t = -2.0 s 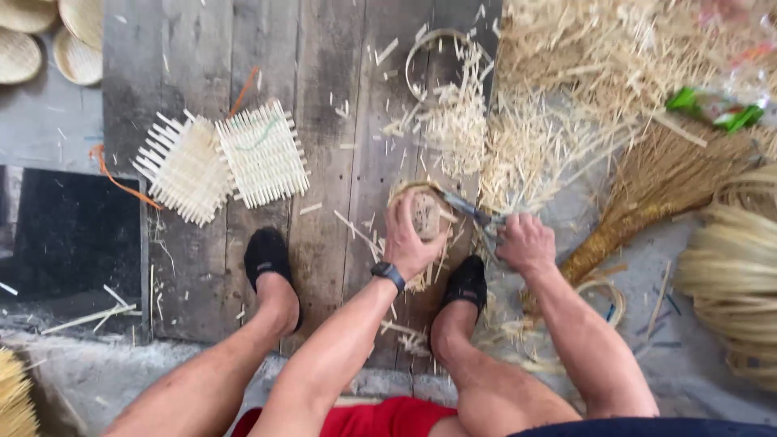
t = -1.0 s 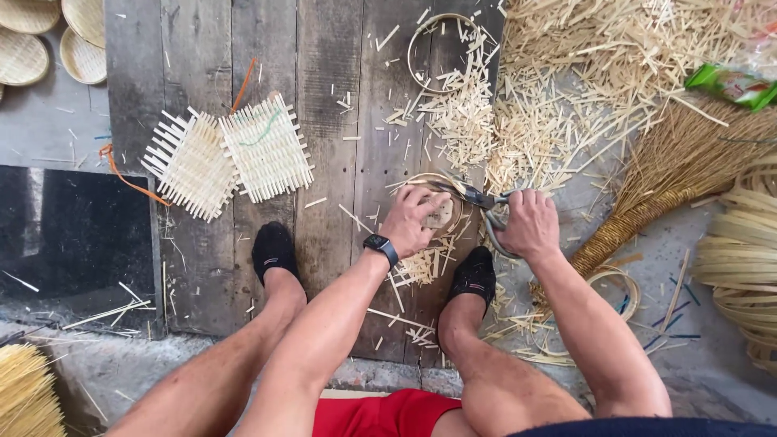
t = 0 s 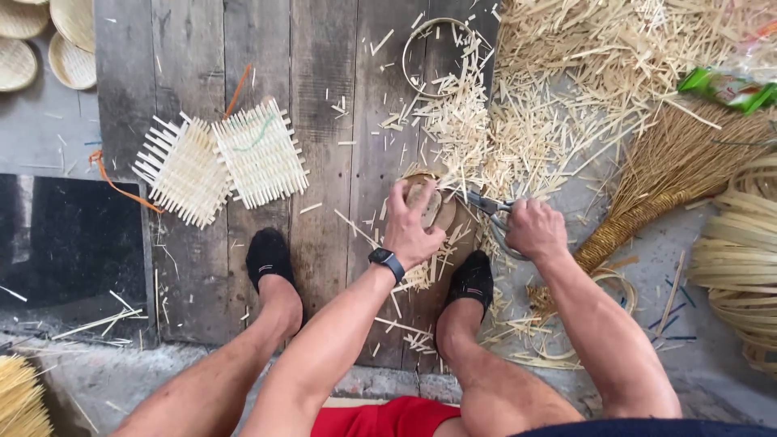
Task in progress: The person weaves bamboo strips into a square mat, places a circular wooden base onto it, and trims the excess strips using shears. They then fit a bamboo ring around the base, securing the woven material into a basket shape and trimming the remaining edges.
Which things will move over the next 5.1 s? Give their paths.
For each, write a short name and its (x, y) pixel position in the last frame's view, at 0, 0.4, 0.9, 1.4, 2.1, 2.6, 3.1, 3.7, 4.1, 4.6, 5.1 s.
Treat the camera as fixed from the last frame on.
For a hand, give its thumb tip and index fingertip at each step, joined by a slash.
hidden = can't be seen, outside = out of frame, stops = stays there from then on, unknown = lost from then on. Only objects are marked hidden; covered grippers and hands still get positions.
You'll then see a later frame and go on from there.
metal shears: (489, 205) (487, 205) (503, 200) (502, 206) (536, 190) stops
round wooden base with block handle: (427, 206) (424, 208) (425, 203) (428, 204) (437, 225) (434, 224) (427, 228) (436, 230) (468, 239) (441, 229) (421, 213)
small round woven bamboo basket: (424, 197) (422, 203) (424, 200) (425, 201) (439, 208) (432, 222) (425, 214) (436, 213) (399, 224) hidden hidden
woven bamboo mat with green mark: (260, 153) (260, 153) (260, 153) (260, 153) (260, 153) (260, 153) (260, 153) (260, 153) (260, 153) (260, 153) (259, 135)
left hand: (436, 223)/(427, 176) (428, 222)/(429, 182) (435, 228)/(440, 190) (427, 230)/(441, 188) (433, 191)/(431, 186) (409, 236)/(415, 234) (404, 229)/(402, 222) (429, 204)/(431, 198) (393, 195)/(385, 195) (430, 203)/(432, 221) (284, 158)/(234, 153)
right hand: (509, 216)/(522, 206) (508, 215)/(519, 206) (504, 212)/(531, 211) (515, 216)/(527, 212) (459, 215)/(461, 209) (457, 232)/(450, 233) (459, 227)/(459, 226) (431, 228)/(444, 211) (482, 240)/(478, 229) (472, 233)/(454, 218) (445, 222)/(438, 211)

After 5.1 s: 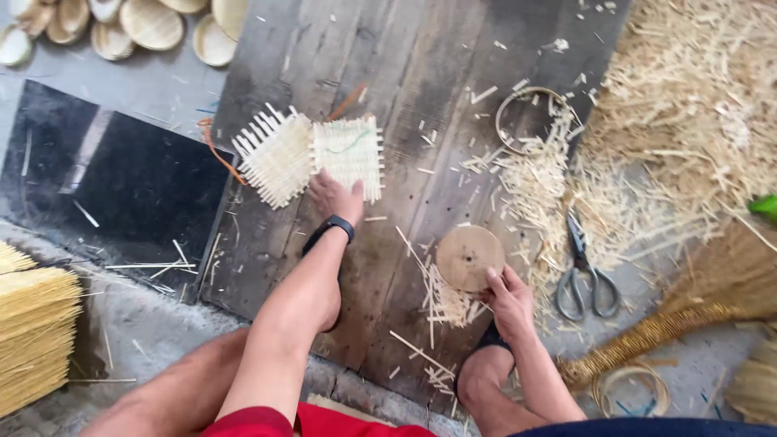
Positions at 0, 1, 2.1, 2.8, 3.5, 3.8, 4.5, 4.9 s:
woven bamboo mat with green mark: (347, 158) (467, 267) (458, 253) (466, 250) stops
thin bamboo rim ring: (631, 392) (631, 392) (631, 392) (627, 385) (655, 386) outside outside (449, 317)
left hand: (359, 182)/(320, 168) (447, 241)/(428, 205) (444, 285)/(436, 275) (456, 301)/(454, 300) (476, 345)/(466, 349) (567, 361)/(569, 334) (475, 255)/(470, 324) (442, 228)/(451, 245)
right hand: (491, 270)/(485, 260) (498, 272)/(501, 266) (493, 262)/(502, 257) (644, 406)/(644, 410) (672, 416)/(681, 422) (694, 411)/(699, 398) (490, 334)/(479, 329) (547, 279)/(526, 271)

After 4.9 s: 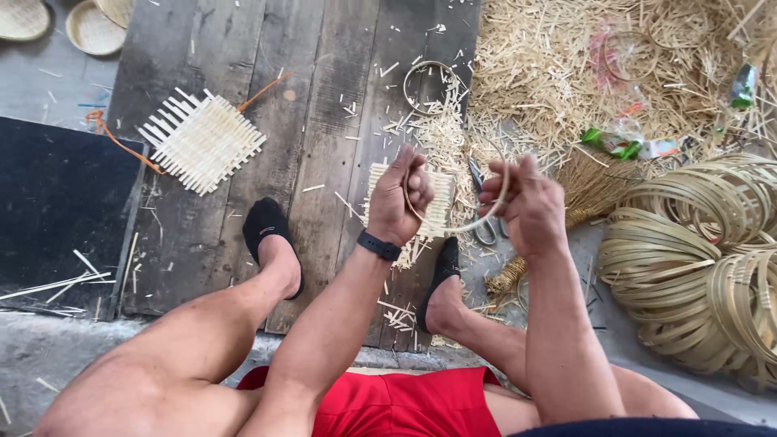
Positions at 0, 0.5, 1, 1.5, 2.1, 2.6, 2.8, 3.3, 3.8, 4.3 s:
woven bamboo mat with green mark: (410, 200) (410, 200) (410, 200) (410, 200) (410, 200) (417, 218) (425, 218) (422, 204) (420, 214) (416, 209)
thin bamboo rim ring: (455, 194) (452, 225) (427, 196) (425, 195) (420, 209) (421, 209) (427, 208) (428, 189) (430, 195) (423, 194)
left hand: (414, 154)/(422, 170) (431, 178)/(419, 188) (390, 195)/(387, 194) (383, 199)/(384, 195) (382, 200)/(377, 201) (407, 194)/(409, 185) (419, 185)/(425, 186) (420, 176)/(417, 179) (418, 186)/(400, 179) (395, 184)/(390, 184)
right hand: (510, 167)/(489, 172) (482, 185)/(486, 213) (446, 202)/(451, 201) (443, 204)/(447, 202) (437, 216)/(444, 214) (438, 218)/(443, 222) (407, 242)/(403, 250) (446, 198)/(453, 200) (438, 170)/(432, 174) (423, 168)/(429, 172)

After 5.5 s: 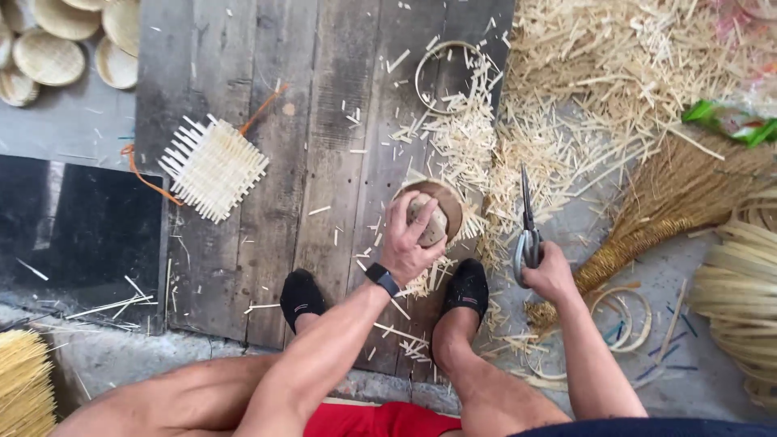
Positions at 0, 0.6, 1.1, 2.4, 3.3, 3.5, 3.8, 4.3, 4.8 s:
metal shears: (528, 231) (488, 229) (496, 229) (492, 230) (493, 225) (489, 223) (486, 221) (492, 221) (494, 224)
left hand: (440, 244)/(435, 203) (442, 235)/(421, 190) (434, 236)/(424, 189) (452, 244)/(451, 210) (445, 238)/(438, 198) (438, 241)/(442, 203) (433, 241)/(456, 210) (447, 244)/(458, 222) (431, 248)/(451, 233)
right hand: (518, 264)/(534, 257) (503, 248)/(516, 239) (513, 243)/(524, 240) (505, 246)/(524, 238) (505, 242)/(525, 234) (506, 239)/(523, 233) (498, 244)/(526, 228) (501, 243)/(523, 230) (513, 239)/(525, 232)

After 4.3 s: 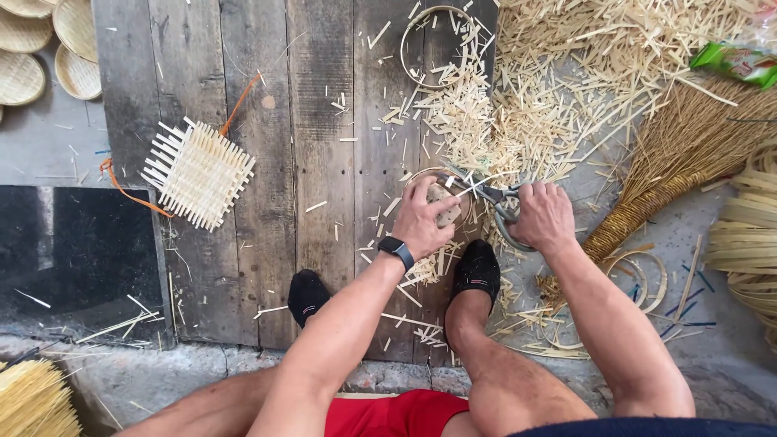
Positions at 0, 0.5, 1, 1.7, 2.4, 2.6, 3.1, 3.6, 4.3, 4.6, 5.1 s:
metal shears: (494, 197) (496, 199) (542, 178) stops
round wooden base with block handle: (438, 202) (437, 203) (435, 214) (443, 229) (438, 196) (451, 201) (450, 210) (477, 237) (487, 231) (464, 221) (380, 194)
woven bamboo mat with green mark: (437, 199) (440, 201) (441, 207) (445, 216) (435, 196) (439, 195) (437, 194) (406, 248) outside stops
left hand: (449, 226)/(458, 202) (432, 232)/(451, 214) (433, 183)/(428, 177) (438, 198)/(434, 192) (416, 214)/(421, 215) (419, 216)/(413, 214) (434, 183)/(437, 176) (422, 201)/(420, 201) (387, 39)/(395, 68) (439, 232)/(436, 239) (362, 221)/(358, 211)
right hand: (507, 217)/(528, 201) (518, 212)/(531, 203) (515, 216)/(529, 198) (466, 212)/(473, 210) (461, 206)/(461, 211) (467, 205)/(476, 198) (436, 226)/(460, 212) (476, 254)/(479, 237) (487, 249)/(485, 241) (482, 255)/(472, 232) (597, 294)/(589, 276)

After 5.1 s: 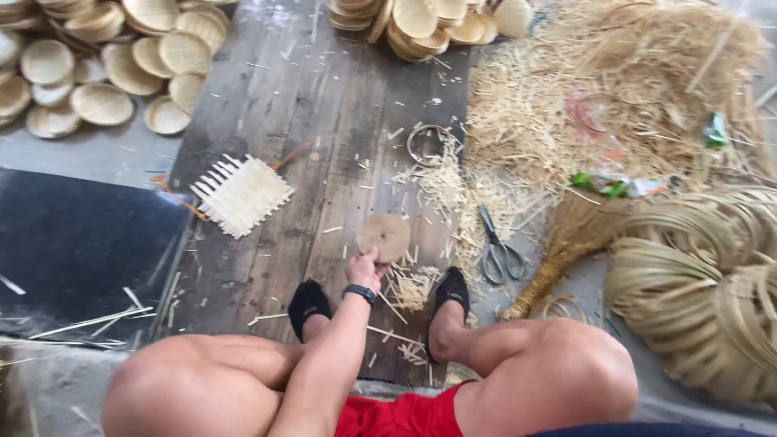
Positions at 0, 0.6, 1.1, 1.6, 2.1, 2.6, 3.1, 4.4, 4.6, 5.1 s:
round wooden base with block handle: (384, 238) (332, 154) (342, 173) (378, 193) (415, 236) (416, 213) (416, 213) (416, 213) (416, 213) hidden
woven bamboo mat with long strip ends: (243, 194) (243, 194) (243, 194) (243, 194) (243, 194) (250, 167) (262, 164) (403, 135) (441, 127) (420, 187)
coiled bamboo hoop: (431, 146) (431, 146) (431, 146) (431, 146) (431, 146) (431, 146) (462, 57) outside hidden hidden
left hand: (375, 243)/(371, 240) (326, 174)/(329, 171) (335, 193)/(330, 187) (363, 206)/(359, 205) (390, 234)/(385, 232) (265, 198)/(247, 172) (277, 195)/(259, 171) unknown
right hand: (544, 294)/(536, 293) (573, 322)/(569, 322) (556, 300)/(553, 300) (554, 317)/(552, 317) (506, 272)/(506, 275) (484, 148)/(491, 147) (477, 83)/(479, 83) outside (540, 296)/(539, 295) (442, 205)/(444, 207)

